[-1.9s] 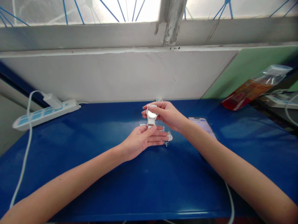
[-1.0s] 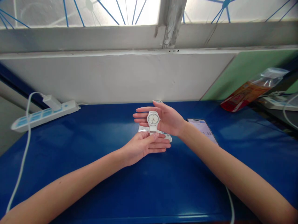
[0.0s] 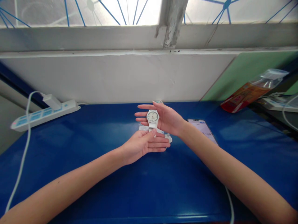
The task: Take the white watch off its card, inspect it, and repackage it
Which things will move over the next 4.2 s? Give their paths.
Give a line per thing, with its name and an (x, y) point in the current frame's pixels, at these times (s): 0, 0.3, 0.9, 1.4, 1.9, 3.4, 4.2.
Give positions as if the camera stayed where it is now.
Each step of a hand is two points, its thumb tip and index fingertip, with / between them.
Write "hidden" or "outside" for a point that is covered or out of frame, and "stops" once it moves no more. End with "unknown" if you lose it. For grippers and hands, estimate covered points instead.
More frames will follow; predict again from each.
white wristwatch: (153, 118) (154, 115) (165, 127) (166, 129) (164, 132) hidden hidden
left hand: (159, 128)/(165, 136) (156, 122)/(160, 130) (155, 143)/(156, 128) (152, 138)/(153, 126) (153, 139)/(153, 127) (153, 144)/(152, 127) (152, 143)/(153, 127)
right hand: (151, 103)/(138, 108) (151, 106)/(146, 107) (172, 133)/(165, 127) (171, 134)/(163, 127) (170, 136)/(164, 132) (167, 137)/(162, 129) (161, 155)/(156, 130)

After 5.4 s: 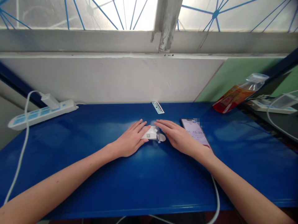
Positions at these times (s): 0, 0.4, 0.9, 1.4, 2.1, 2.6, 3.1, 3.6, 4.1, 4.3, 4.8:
white wristwatch: hidden hidden (158, 129) (150, 132) stops
clear plastic pouch with white card and round tag: (150, 133) (153, 133) (157, 132) (152, 136) (150, 135) (151, 136) (150, 136) (150, 135) (149, 135) (147, 131) (148, 132)
left hand: (148, 140)/(151, 127) (150, 142)/(149, 122) (151, 147)/(144, 115) (150, 148)/(146, 122) (147, 150)/(146, 122) (147, 151)/(147, 123) (146, 151)/(146, 123) (146, 149)/(146, 123) (142, 141)/(145, 121) (138, 129)/(143, 122) (145, 141)/(144, 123)
right hand: (165, 132)/(153, 124) (167, 130)/(160, 129) (165, 122)/(161, 119) (156, 141)/(152, 125) (155, 147)/(153, 122) (156, 149)/(155, 121) (157, 149)/(154, 121) (156, 148)/(153, 121) (157, 134)/(156, 125) (159, 131)/(159, 134) (159, 140)/(155, 121)

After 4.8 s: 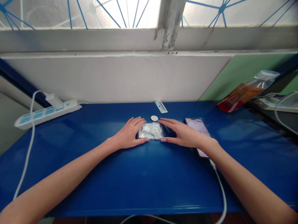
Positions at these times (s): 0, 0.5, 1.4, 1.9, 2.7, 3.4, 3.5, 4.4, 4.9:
left hand: (148, 140)/(147, 122) (146, 140)/(146, 123) (148, 141)/(146, 123) (145, 131)/(145, 123) (146, 141)/(147, 124) (148, 141)/(145, 123) stops
right hand: (163, 140)/(158, 121) (164, 141)/(160, 121) (164, 140)/(159, 121) (162, 139)/(157, 122) (162, 127)/(157, 120) (163, 142)/(160, 121) (163, 141)/(161, 121) (162, 141)/(162, 120) (158, 132)/(154, 124)

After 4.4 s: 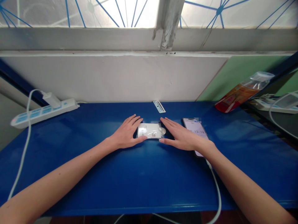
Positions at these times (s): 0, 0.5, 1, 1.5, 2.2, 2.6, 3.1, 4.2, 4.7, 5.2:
white wristwatch: hidden hidden hidden hidden hidden (160, 130) (160, 131) (175, 120) (150, 110) (148, 120)
clear plastic pouch with white card and round tag: (150, 131) (149, 132) (150, 132) (147, 130) (148, 130) (148, 130) (147, 131) (147, 132) (142, 128) (142, 128)
left hand: (147, 138)/(143, 120) (146, 140)/(145, 122) (146, 139)/(145, 124) (141, 136)/(142, 124) (146, 137)/(146, 124) (146, 137)/(146, 124) (145, 137)/(147, 124) (147, 134)/(146, 115) (157, 124)/(161, 134) (155, 128)/(160, 137)
right hand: (160, 141)/(160, 120) (156, 131)/(153, 124) (162, 129)/(152, 121) (162, 130)/(157, 129) (158, 136)/(154, 128) (164, 132)/(160, 129) (161, 136)/(155, 128) (186, 102)/(178, 112) (151, 90)/(143, 98) (144, 105)/(133, 110)

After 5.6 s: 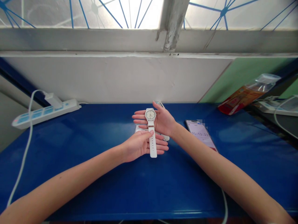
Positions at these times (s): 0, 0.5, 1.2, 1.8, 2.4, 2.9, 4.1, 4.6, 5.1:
white wristwatch: (151, 122) (151, 122) (152, 120) (150, 123) (151, 125) (152, 123) (163, 105) (150, 119) (151, 121)
left hand: (154, 131)/(163, 139) (155, 130)/(163, 139) (155, 128)/(159, 132) (157, 130)/(163, 138) (159, 135)/(166, 140) (156, 133)/(165, 137) (136, 114)/(157, 122) (154, 126)/(158, 127) (159, 130)/(164, 135)
right hand: (152, 102)/(136, 112) (152, 102)/(136, 112) (150, 105)/(141, 108) (144, 114)/(136, 110) (145, 110)/(137, 112) (150, 104)/(137, 111) (167, 85)/(165, 93) (143, 109)/(140, 114) (141, 108)/(140, 118)

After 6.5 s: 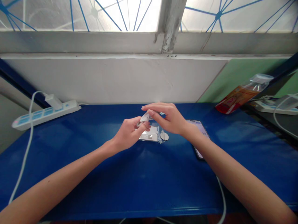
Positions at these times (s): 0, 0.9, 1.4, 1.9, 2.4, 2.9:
white wristwatch: (145, 118) (165, 129) (161, 131) (158, 130) hidden hidden
left hand: (149, 122)/(150, 126) (149, 136)/(148, 123) (149, 137)/(149, 124) (149, 137)/(148, 125) (150, 138)/(150, 125) (150, 141)/(150, 125)
right hand: (148, 112)/(141, 111) (172, 133)/(167, 129) (164, 136)/(158, 131) (165, 136)/(155, 131) (157, 149)/(153, 134) (164, 138)/(157, 129)

